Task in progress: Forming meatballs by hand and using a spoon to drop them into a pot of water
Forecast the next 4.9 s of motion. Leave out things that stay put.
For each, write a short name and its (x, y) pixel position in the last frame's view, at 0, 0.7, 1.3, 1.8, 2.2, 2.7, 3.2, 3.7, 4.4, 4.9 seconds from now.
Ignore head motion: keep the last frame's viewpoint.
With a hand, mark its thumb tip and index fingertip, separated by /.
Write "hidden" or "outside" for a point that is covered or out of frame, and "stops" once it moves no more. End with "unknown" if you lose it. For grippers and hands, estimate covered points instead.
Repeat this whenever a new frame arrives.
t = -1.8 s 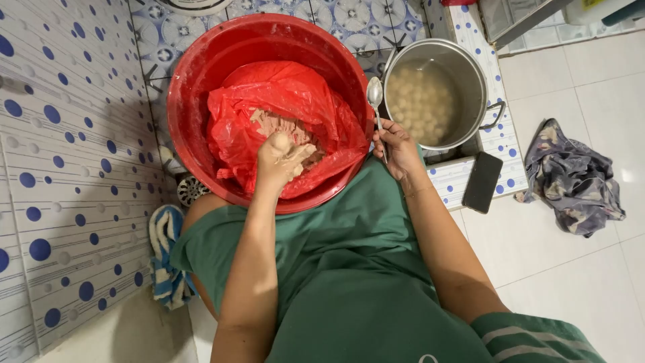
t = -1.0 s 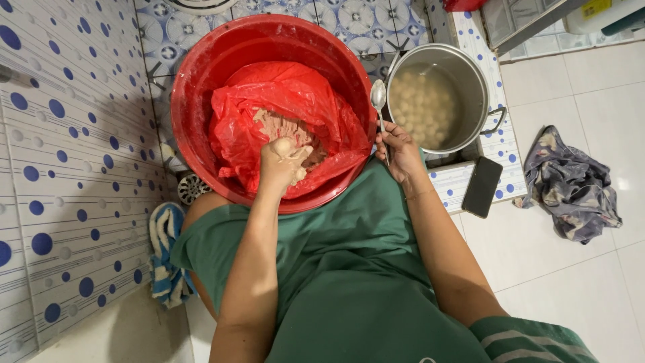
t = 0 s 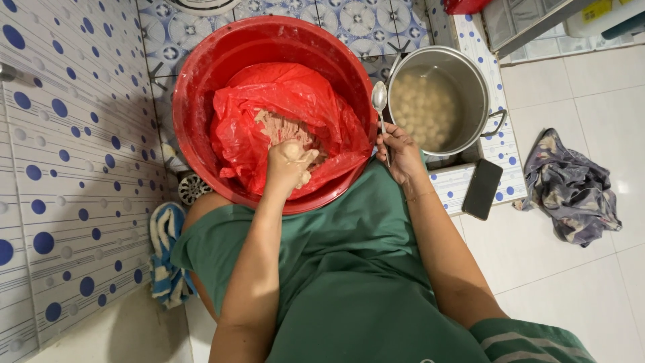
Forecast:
metal spoon: (381, 114) (361, 124) (311, 143) (308, 151) (316, 158) (395, 122) (425, 107) (425, 103) (406, 106) (487, 66)
pale meatball: hidden hidden (289, 147) (295, 145) (301, 152) (385, 109) (418, 100) hidden hidden hidden
left hand: (311, 151)/(303, 158) (321, 145)/(313, 141) (313, 145)/(304, 154) (304, 150)/(304, 154) (304, 156)/(301, 150) (304, 150)/(299, 151) (301, 148)/(296, 154) stops
right hand: (384, 134)/(380, 121) (374, 144)/(368, 136) (337, 160)/(329, 151) (330, 167)/(326, 161) (334, 168)/(329, 168) (409, 133)/(403, 133) (434, 117)/(430, 115) (434, 115)/(429, 112) (418, 118)/(413, 117) (487, 93)/(489, 77)

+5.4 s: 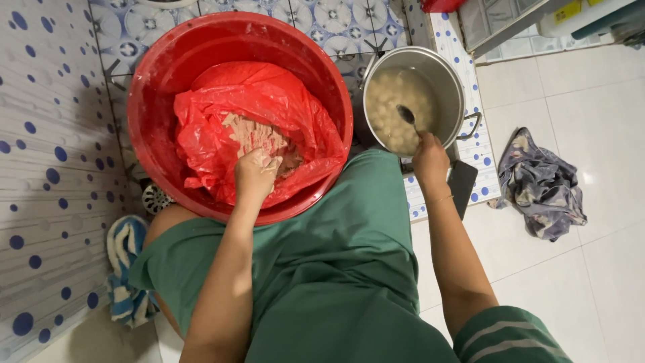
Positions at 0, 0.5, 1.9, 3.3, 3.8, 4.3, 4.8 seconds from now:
metal spoon: (412, 123) (351, 136) (323, 150) (323, 142) stops
left hand: (274, 157)/(266, 168) (267, 145)/(249, 154) (268, 148)/(257, 150) (276, 154)/(264, 163) (261, 140)/(273, 153) (287, 157)/(273, 156) (259, 143)/(270, 161)
right hand: (422, 143)/(420, 134) (372, 152)/(366, 151) (341, 164)/(335, 161) (338, 157)/(332, 151) stops

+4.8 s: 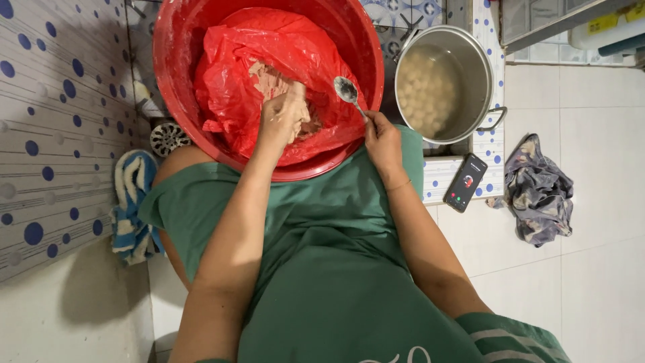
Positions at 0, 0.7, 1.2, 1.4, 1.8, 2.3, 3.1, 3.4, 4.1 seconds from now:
metal spoon: (355, 102) (353, 101) (354, 102) (354, 102) (354, 103) (347, 100) (311, 109) (311, 118) (399, 100)
pale meatball: hidden hidden hidden (296, 107) (294, 102) (293, 102) (291, 100) (294, 109) (392, 86)
left hand: (295, 90)/(302, 113) (315, 111)/(303, 116) (326, 113)/(314, 97) (324, 117)/(314, 109) (328, 109)/(308, 114) (325, 113)/(314, 100) (302, 107)/(298, 111) (297, 117)/(292, 115) (299, 115)/(295, 117)
right hand: (368, 120)/(363, 115) (367, 120)/(362, 115) (367, 121)/(362, 116) (367, 121)/(362, 116) (368, 122)/(362, 115) (365, 123)/(359, 115) (330, 126)/(323, 119) (332, 135)/(325, 131) (413, 118)/(408, 116)

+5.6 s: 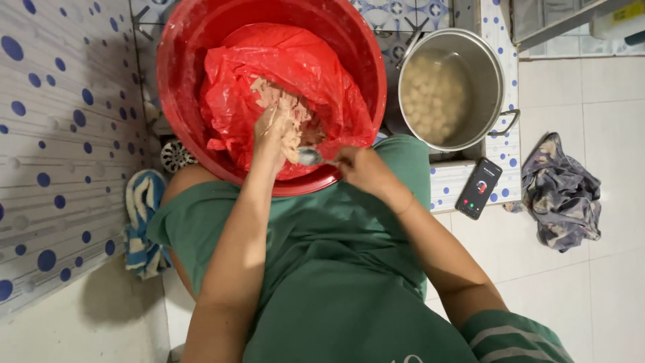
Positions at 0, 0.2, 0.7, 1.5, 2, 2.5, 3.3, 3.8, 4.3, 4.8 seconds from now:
metal spoon: (319, 159) (309, 162) (330, 142) (346, 111) stops
handful of meat paste: (285, 136) (290, 130) (298, 130) (291, 127) stops
left hand: (283, 101)/(283, 120) (294, 104)/(296, 113) (314, 121)/(312, 120) (318, 125)/(299, 132) (317, 124)/(310, 119) (309, 127)/(299, 135) (314, 128)/(305, 116) (322, 126)/(302, 123) (318, 130)/(311, 116) (312, 128)/(299, 134)
right hand: (342, 169)/(336, 163) (331, 167)/(325, 167) (355, 150)/(349, 148) (358, 127)/(353, 123) stops

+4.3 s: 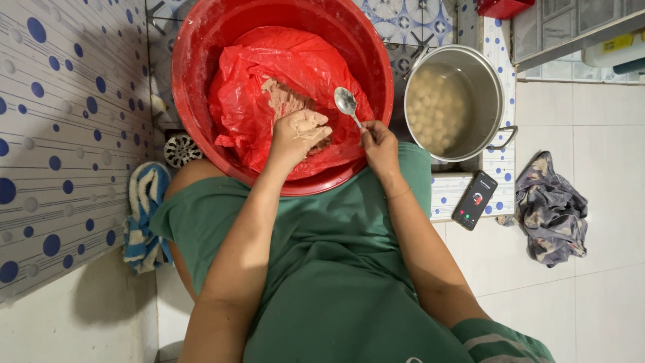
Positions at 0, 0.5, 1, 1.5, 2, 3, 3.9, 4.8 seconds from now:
metal spoon: (353, 113) (353, 114) (356, 112) (330, 117) (320, 127) (431, 115) (437, 111) (321, 159)
handful of meat paste: (306, 126) (302, 129) (307, 124) (306, 132) (305, 134) (304, 138) (306, 133) (291, 137)
pale meatball: (301, 120) (299, 122) (302, 122) (305, 123) (303, 121) (425, 105) hidden hidden
left hand: (330, 132)/(323, 118) (322, 130)/(310, 135) (332, 124)/(324, 117) (323, 140)/(318, 136) (321, 127)/(314, 128) (313, 140)/(311, 139) (320, 133)/(306, 139) (296, 111)/(279, 117)
right hand: (362, 130)/(359, 128) (363, 130)/(359, 127) (369, 132)/(365, 126) (348, 137)/(344, 131) (337, 146)/(334, 141) (440, 132)/(436, 129) (447, 131)/(442, 127) (337, 178)/(330, 171)

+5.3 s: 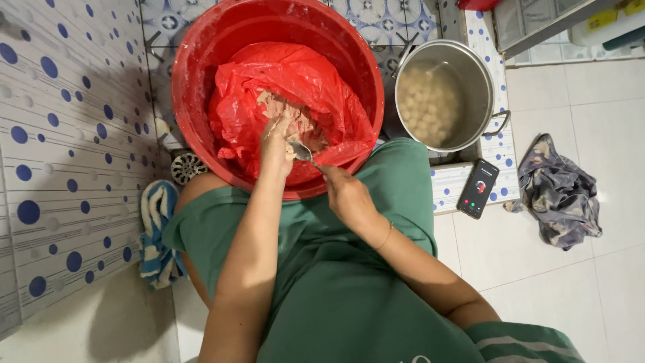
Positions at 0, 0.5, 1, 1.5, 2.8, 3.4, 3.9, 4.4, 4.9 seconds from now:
metal spoon: (309, 158) (305, 158) (312, 148) (347, 115) (365, 101) stops
handful of meat paste: (286, 136) (286, 128) (292, 133) (289, 133) (300, 124) stops
left hand: (287, 109)/(286, 119) (269, 101)/(282, 111) (288, 116)/(298, 126) (294, 111)/(291, 117) (319, 123)/(311, 115) (324, 124)/(307, 122) (326, 132)/(318, 118) (325, 132)/(307, 133) (326, 133)/(317, 119)
right hand: (325, 177)/(319, 166) (332, 181)/(319, 168) (337, 163)/(322, 151) (361, 133)/(355, 126) (372, 121)/(369, 115) stops

